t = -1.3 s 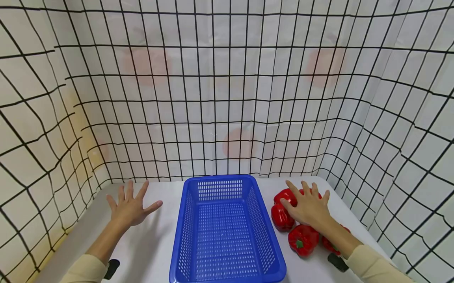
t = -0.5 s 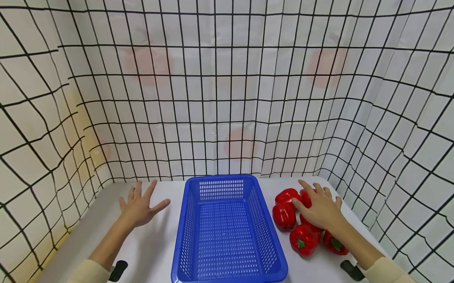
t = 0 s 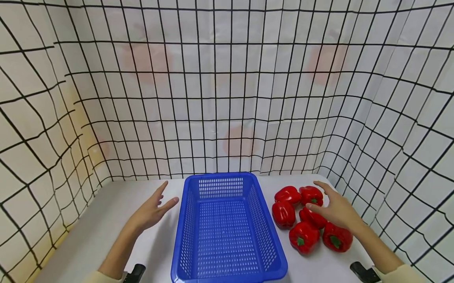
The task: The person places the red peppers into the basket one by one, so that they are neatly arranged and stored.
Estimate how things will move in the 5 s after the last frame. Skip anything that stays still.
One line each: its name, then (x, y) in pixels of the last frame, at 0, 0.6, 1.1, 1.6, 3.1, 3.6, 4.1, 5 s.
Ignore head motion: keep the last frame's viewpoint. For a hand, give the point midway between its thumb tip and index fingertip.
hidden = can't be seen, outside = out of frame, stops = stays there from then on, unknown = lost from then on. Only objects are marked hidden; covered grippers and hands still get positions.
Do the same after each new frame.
red bell pepper: (337, 237) (337, 237) (337, 237) (335, 236) (336, 237) (338, 238) (340, 232) (315, 198)
left hand: (176, 190) (184, 200) stops
right hand: (313, 195) (325, 214) (334, 227) (338, 234) (336, 236) (337, 237) (338, 229) (316, 198)

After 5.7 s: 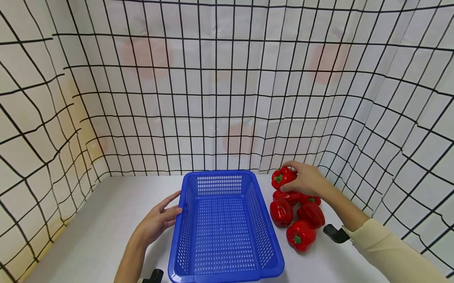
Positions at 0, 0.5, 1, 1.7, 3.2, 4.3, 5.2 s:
red bell pepper: (284, 179) (257, 176) (227, 177) (209, 184) (206, 197) stops
right hand: (284, 178) (258, 172) (230, 174) (212, 179) (211, 193) stops

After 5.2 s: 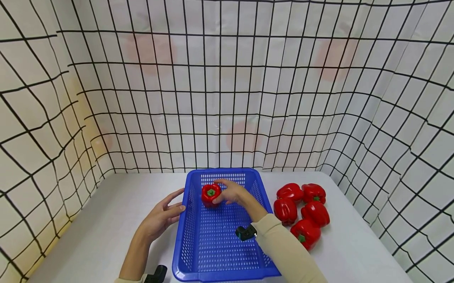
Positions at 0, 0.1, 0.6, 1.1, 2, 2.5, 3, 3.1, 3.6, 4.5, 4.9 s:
right hand: (218, 191) (218, 191) (220, 181) (238, 174) (275, 196) (295, 214) (304, 227) (306, 231) stops

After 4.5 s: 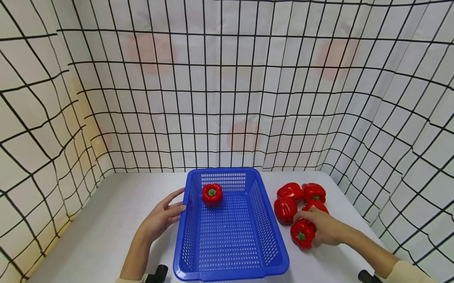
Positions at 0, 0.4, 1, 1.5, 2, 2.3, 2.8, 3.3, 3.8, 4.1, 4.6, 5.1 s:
red bell pepper: (304, 233) (303, 233) (302, 221) (292, 198) (277, 182) (267, 176) (248, 178) (236, 184) (236, 187) (237, 189) stops
right hand: (306, 234) (306, 233) (304, 221) (295, 197) (279, 179) (270, 172) (252, 173) (241, 179) (241, 182) (242, 185) stops

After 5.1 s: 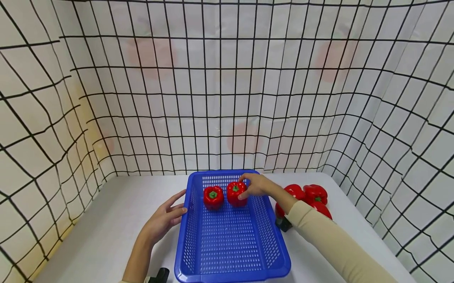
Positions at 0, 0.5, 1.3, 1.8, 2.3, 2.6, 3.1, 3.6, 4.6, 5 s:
right hand: (242, 189) (242, 191) (243, 190) (244, 187) (256, 181) (270, 180) (294, 185) (311, 193) (316, 204) (316, 205)

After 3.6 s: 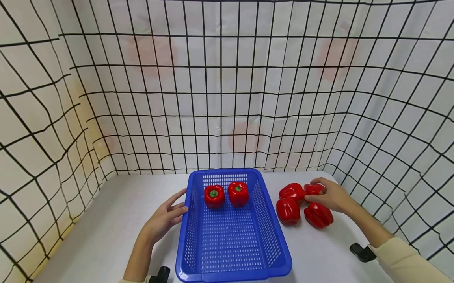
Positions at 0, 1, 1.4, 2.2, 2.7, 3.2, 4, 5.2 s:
red bell pepper: (319, 215) (318, 214) (318, 214) (310, 202) (299, 190) (274, 185) (233, 194) (210, 214)
right hand: (312, 192) (317, 203) (317, 204) (311, 197) (299, 185) (275, 179) (235, 191) (214, 212)

